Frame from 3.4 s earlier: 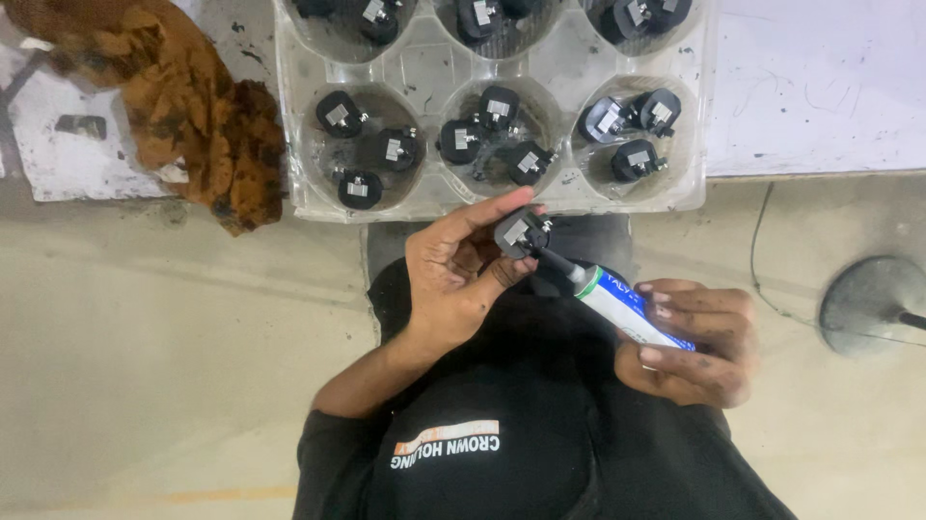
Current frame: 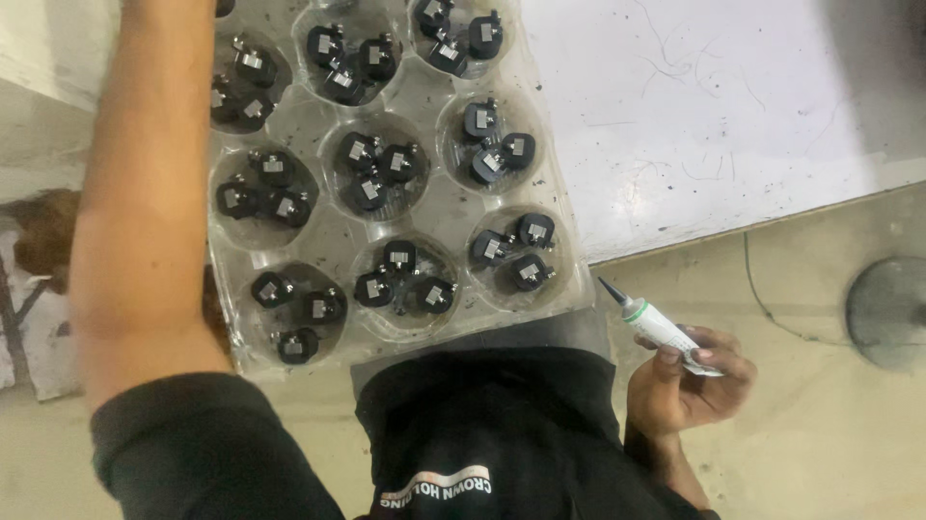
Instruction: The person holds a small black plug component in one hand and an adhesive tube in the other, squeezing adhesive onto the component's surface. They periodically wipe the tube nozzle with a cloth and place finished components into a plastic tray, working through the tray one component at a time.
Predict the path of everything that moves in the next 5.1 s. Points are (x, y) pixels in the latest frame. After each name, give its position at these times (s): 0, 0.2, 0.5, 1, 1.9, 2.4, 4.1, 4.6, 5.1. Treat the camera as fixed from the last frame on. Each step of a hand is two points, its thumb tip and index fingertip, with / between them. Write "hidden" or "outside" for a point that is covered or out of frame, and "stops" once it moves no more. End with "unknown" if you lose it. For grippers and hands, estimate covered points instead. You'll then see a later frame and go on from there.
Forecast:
white and blue adhesive tube: (660, 329) (649, 337) (592, 378) (548, 413) (547, 417) (548, 414) (672, 336) (772, 205) outside
small black plug component: hidden (298, 62) (373, 369) (429, 380) (447, 374) (449, 365) hidden hidden hidden
right hand: (672, 348)/(707, 355) (654, 354)/(697, 363) (600, 398)/(645, 402) (561, 418)/(594, 439) (572, 444)/(587, 449) (562, 425)/(587, 443) (686, 349)/(732, 369) (795, 212)/(855, 228) outside

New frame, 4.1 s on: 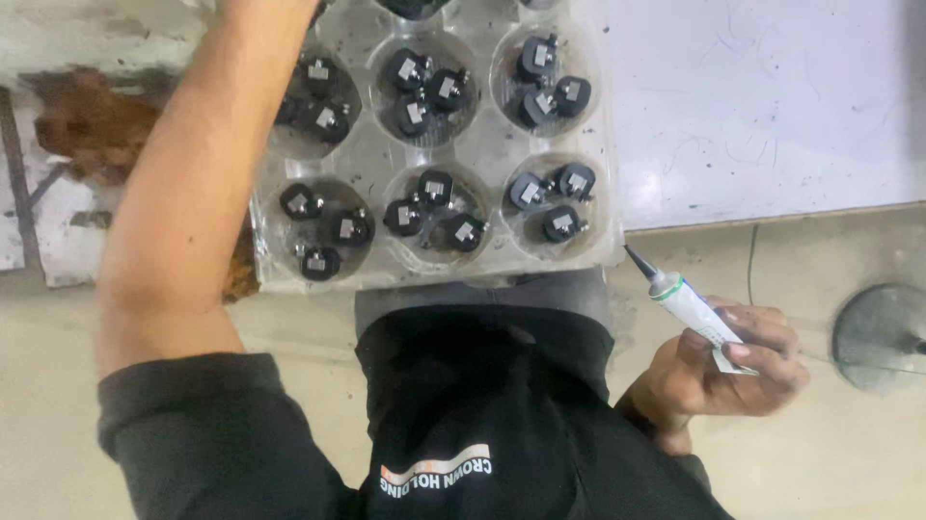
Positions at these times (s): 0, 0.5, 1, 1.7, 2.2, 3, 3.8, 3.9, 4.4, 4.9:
white and blue adhesive tube: (692, 309) (829, 185) outside outside outside outside outside outside outside outside
small black plug component: hidden hidden hidden hidden (626, 18) outside outside outside outside outside
right hand: (704, 323)/(746, 347) (852, 194)/(912, 216) outside outside outside outside outside outside outside outside

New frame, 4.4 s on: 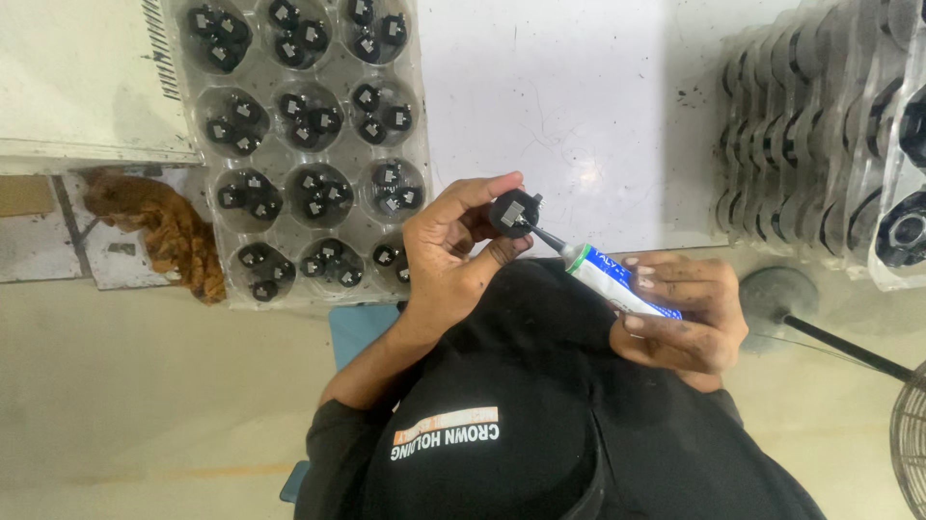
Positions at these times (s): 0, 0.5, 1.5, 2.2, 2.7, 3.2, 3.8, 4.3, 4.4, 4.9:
white and blue adhesive tube: (606, 279) (619, 266) (641, 226) (611, 206) (616, 212) (649, 213) (632, 286) (619, 293) stops
small black plug component: (514, 212) (534, 230) (378, 54) hidden hidden hidden hidden hidden hidden hidden
small black plug component: hidden hidden hidden hidden hidden outside (535, 211) (548, 224) stops
left hand: (526, 238)/(516, 183) (532, 254)/(539, 206) (400, 71)/(374, 36) unknown
right hand: (606, 304)/(645, 309) (607, 308)/(657, 301) (641, 240)/(685, 259) (614, 215)/(645, 227) (619, 220)/(648, 232) (655, 225)/(690, 233) (629, 311)/(678, 316) (611, 324)/(650, 330) (614, 314)/(649, 327) (610, 336)/(648, 330)

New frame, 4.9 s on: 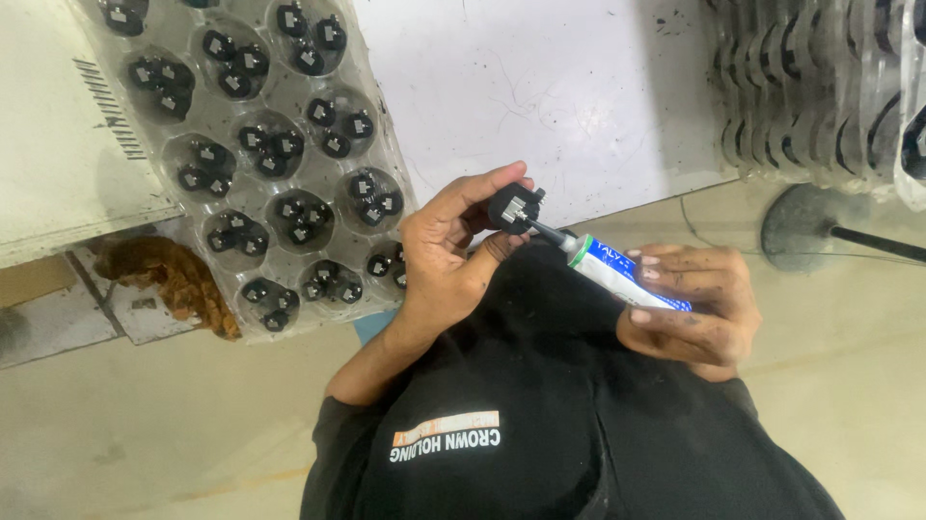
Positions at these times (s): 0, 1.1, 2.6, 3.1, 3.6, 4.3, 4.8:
white and blue adhesive tube: (609, 270) (619, 257) (646, 203) (640, 181) (663, 199) (621, 247) (613, 278)
small black plug component: (514, 208) (534, 223) hidden hidden hidden hidden hidden
small black plug component: hidden hidden hidden hidden outside (494, 198) (509, 231)
left hand: (527, 232)/(521, 169) (519, 241)/(546, 201) unknown
right hand: (607, 315)/(643, 306) (609, 293)/(657, 293) (650, 207)/(688, 229) (646, 190)/(684, 204) (669, 210)/(711, 225) (636, 250)/(678, 268) (628, 289)/(651, 307)

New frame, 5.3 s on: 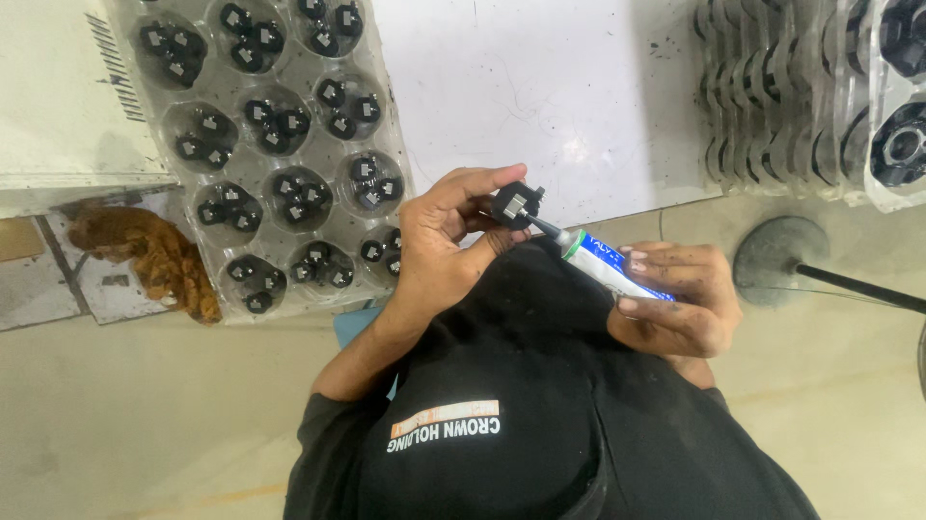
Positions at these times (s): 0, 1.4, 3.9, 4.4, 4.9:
white and blue adhesive tube: (602, 264) (611, 245) (650, 159) (646, 168) (624, 219)
small black plug component: hidden hidden hidden (368, 28) (509, 167)
left hand: (521, 231)/(522, 174) (518, 228)/(535, 192) unknown
right hand: (614, 278)/(636, 289) (623, 262)/(643, 273) (653, 169)/(684, 180) (653, 178)/(692, 185) (636, 223)/(676, 238)

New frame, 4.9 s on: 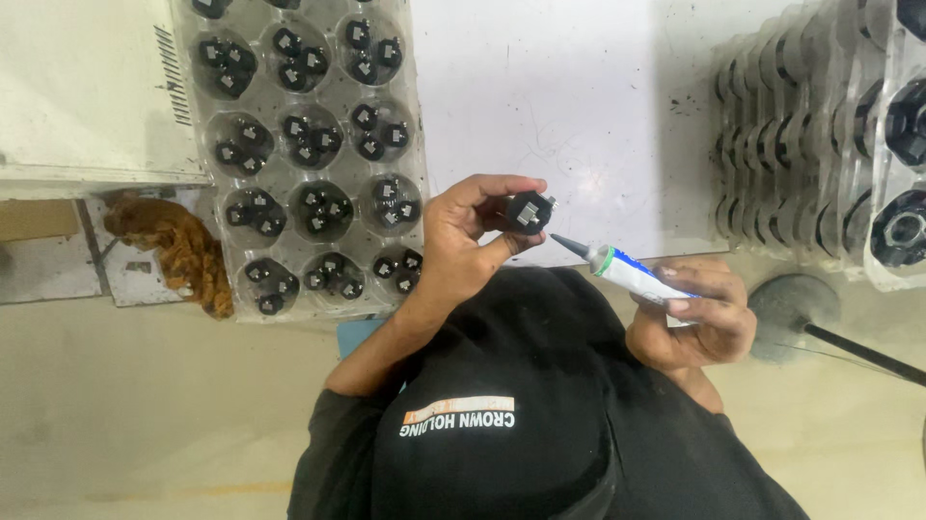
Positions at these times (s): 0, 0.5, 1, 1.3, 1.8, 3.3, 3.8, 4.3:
white and blue adhesive tube: (631, 274) (619, 299) (615, 302) (615, 299) (627, 288) (691, 268) (623, 260) (549, 260)
small black plug component: (527, 212) (535, 238) (538, 234) (535, 230) (545, 237) hidden hidden hidden
left hand: (533, 234)/(531, 191) (537, 257)/(541, 212) (541, 257)/(546, 208) (542, 256)/(543, 203) (551, 259)/(553, 209) unknown
right hand: (642, 279)/(679, 300) (630, 308)/(651, 325) (629, 314)/(642, 331) (631, 313)/(640, 328) (636, 305)/(658, 323) (690, 278)/(720, 305) (626, 270)/(648, 286) (553, 269)/(575, 279)

